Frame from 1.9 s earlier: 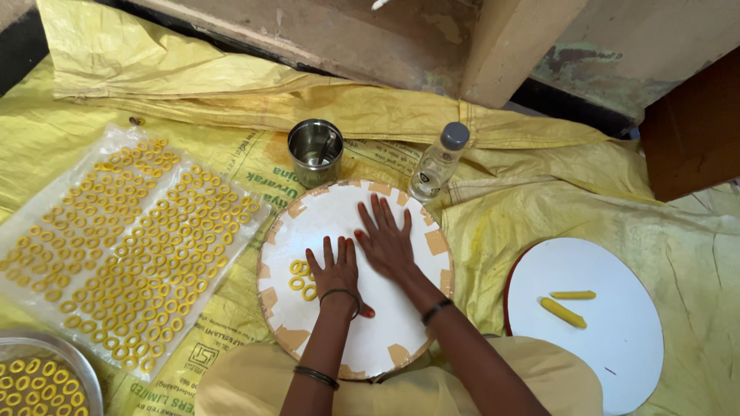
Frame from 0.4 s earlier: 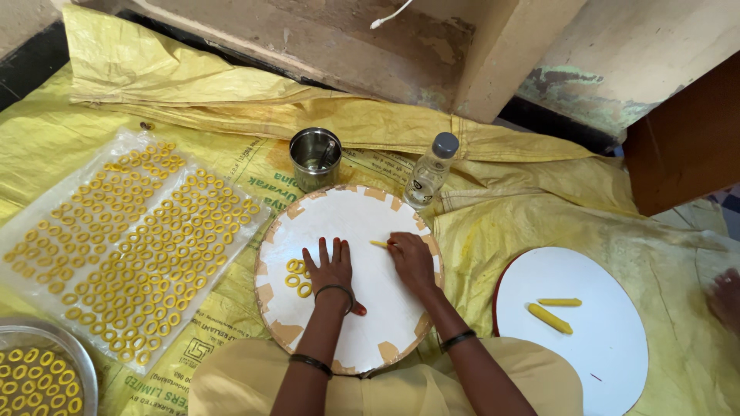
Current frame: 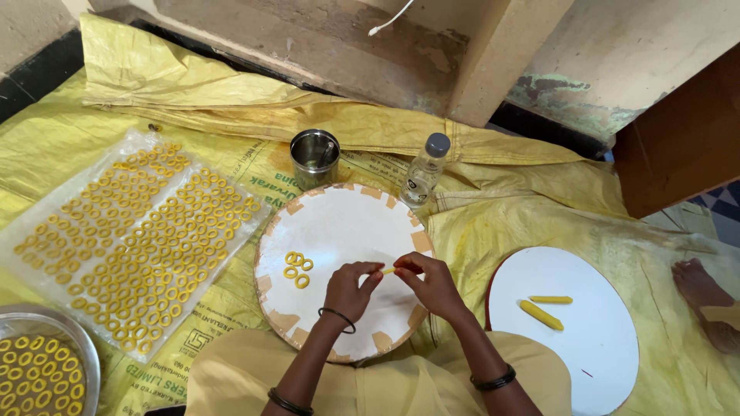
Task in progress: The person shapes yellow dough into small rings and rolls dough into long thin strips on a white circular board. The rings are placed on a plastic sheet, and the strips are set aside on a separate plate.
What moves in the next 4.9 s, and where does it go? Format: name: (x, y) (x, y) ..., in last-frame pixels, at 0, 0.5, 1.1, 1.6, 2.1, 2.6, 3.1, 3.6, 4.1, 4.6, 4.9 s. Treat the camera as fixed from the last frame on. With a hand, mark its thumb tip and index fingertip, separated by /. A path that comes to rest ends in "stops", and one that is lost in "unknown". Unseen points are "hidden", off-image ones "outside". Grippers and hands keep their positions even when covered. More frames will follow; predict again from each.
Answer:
yellow dough piece shaped into a ring: (387, 270) (388, 280) (382, 282) (383, 280) (378, 279) (370, 259) (374, 250) (385, 265) (378, 269) (385, 266) (387, 260)
left hand: (382, 275)/(382, 266) (383, 277)/(395, 277) (377, 286)/(386, 279) (384, 291)/(386, 276) (371, 284)/(379, 288) (363, 268)/(369, 263) (378, 282)/(376, 250) (388, 279)/(386, 276) (367, 267)/(378, 268) (390, 283)/(388, 262) (389, 276)/(390, 260)
right hand: (397, 271)/(397, 266) (400, 281)/(397, 272) (390, 293)/(391, 284) (391, 290)/(391, 286) (413, 277)/(410, 274) (440, 266)/(433, 265) (435, 260)/(427, 259) stops

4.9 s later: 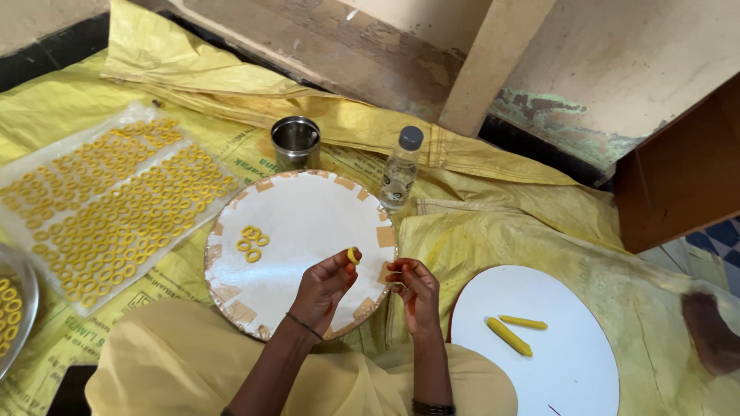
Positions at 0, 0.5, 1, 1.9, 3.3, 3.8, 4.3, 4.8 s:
yellow dough piece shaped into a ring: (353, 255) (367, 266) (379, 263) (379, 276) (353, 269) (251, 231) (261, 238) hidden
left hand: (352, 271)/(356, 256) (357, 255)/(368, 269) (374, 252)/(382, 255) (378, 281)/(371, 278) (169, 211)/(161, 207) (139, 217)/(147, 206) (151, 219)/(161, 207) (149, 221)/(157, 208)
right hand: (407, 266)/(398, 264) (403, 270)/(395, 266) (396, 274)/(384, 259) (387, 281)/(383, 270) (356, 267)/(354, 260) (253, 227)/(250, 223) (263, 231)/(260, 230) (296, 221)/(294, 217)

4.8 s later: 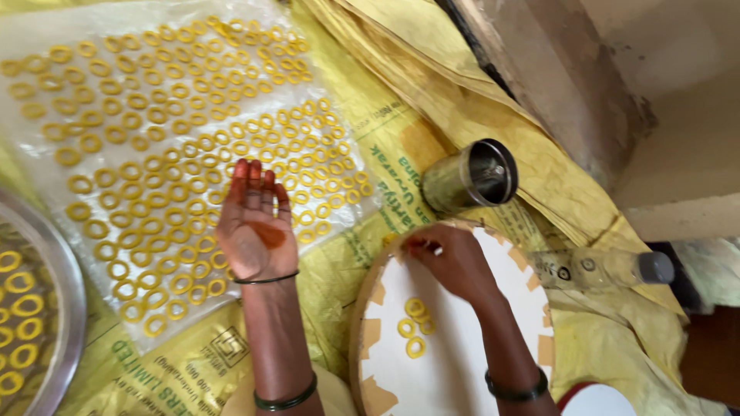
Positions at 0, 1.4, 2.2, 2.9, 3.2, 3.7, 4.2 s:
yellow dough ring: (415, 307) (340, 220) hidden hidden hidden hidden hidden
yellow dough ring: (421, 317) hidden (416, 306) (352, 212) (352, 200) hidden hidden
yellow dough ring: (407, 328) (407, 328) (407, 328) (407, 328) (407, 328) (407, 328) (405, 255)
left hand: (232, 186)/(242, 165) (249, 191)/(259, 171) (246, 186)/(257, 169) (253, 194)/(264, 175) (253, 193)/(263, 175) stops
right hand: (413, 251)/(409, 242) (346, 220)/(345, 216) (416, 306)/(414, 289) (356, 206)/(352, 206) (358, 203)/(350, 203) (410, 307)/(404, 296) (411, 261)/(414, 256)

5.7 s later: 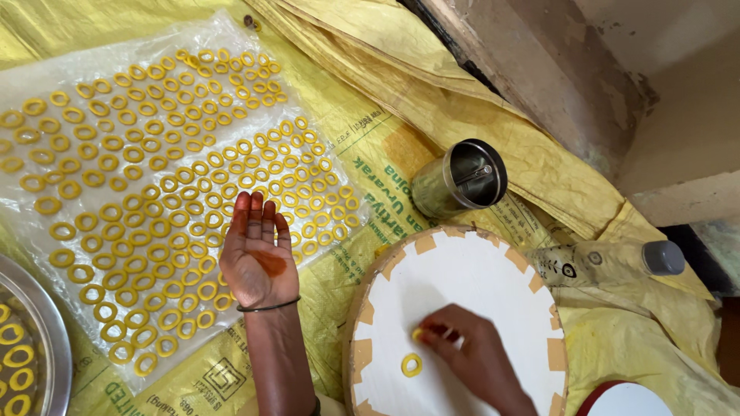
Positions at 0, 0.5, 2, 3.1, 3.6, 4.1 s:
yellow dough ring: (419, 335) (367, 210) (364, 212) hidden hidden hidden
yellow dough ring: (412, 365) (412, 365) (355, 265) hidden hidden hidden
left hand: (235, 217)/(245, 197) (235, 220)/(243, 201) (191, 237)/(199, 217) (268, 214)/(274, 200) outside (558, 365)/(539, 368)
right hand: (423, 333)/(423, 325) (366, 209)/(367, 203) (369, 263)/(371, 255) (551, 312)/(447, 274) outside outside/(633, 356)

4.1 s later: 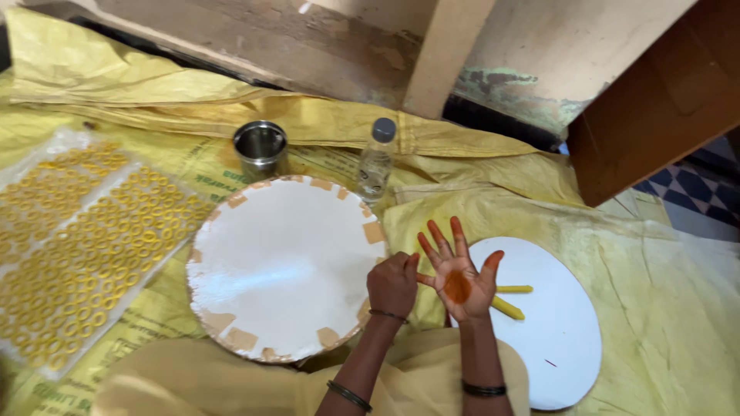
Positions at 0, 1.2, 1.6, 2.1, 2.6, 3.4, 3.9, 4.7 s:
left hand: (414, 252)/(409, 263) (421, 266)/(423, 263) (421, 261)/(417, 248) (410, 253)/(414, 251) (407, 250)/(410, 250) (420, 282)/(419, 278) (399, 281)/(407, 267) (334, 306)/(296, 237)
right hand: (505, 251)/(450, 214) (514, 258)/(458, 222) (510, 258)/(451, 226) (508, 257)/(448, 227) (503, 256)/(446, 227) (498, 255)/(442, 228) (491, 256)/(436, 230) (439, 253)/(439, 254)

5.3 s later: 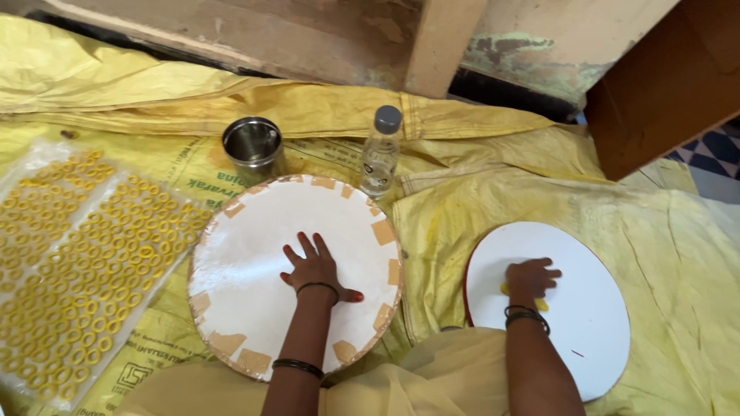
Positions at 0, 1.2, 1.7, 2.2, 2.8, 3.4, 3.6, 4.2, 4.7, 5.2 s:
thin yellow dough strip: hidden (301, 284) (325, 242) (317, 280) (316, 236) (313, 292) (317, 259) (316, 276) (325, 242) (323, 266)
left hand: (363, 303)/(313, 234) (304, 279)/(289, 252) (351, 219)/(319, 189) (340, 304)/(324, 262) (345, 210)/(308, 184) (352, 331)/(329, 288) (362, 259)/(334, 225) (362, 309)/(349, 268) (376, 230)/(351, 198) (374, 286)/(351, 247)
right hand: (517, 264)/(558, 260) (333, 275)/(324, 264) (396, 261)/(414, 243) (388, 257)/(410, 238) (387, 262)/(408, 242) (385, 258)/(405, 240) (386, 262)/(405, 243) (384, 260)/(404, 243) (385, 263)/(404, 247) (383, 259)/(400, 242)

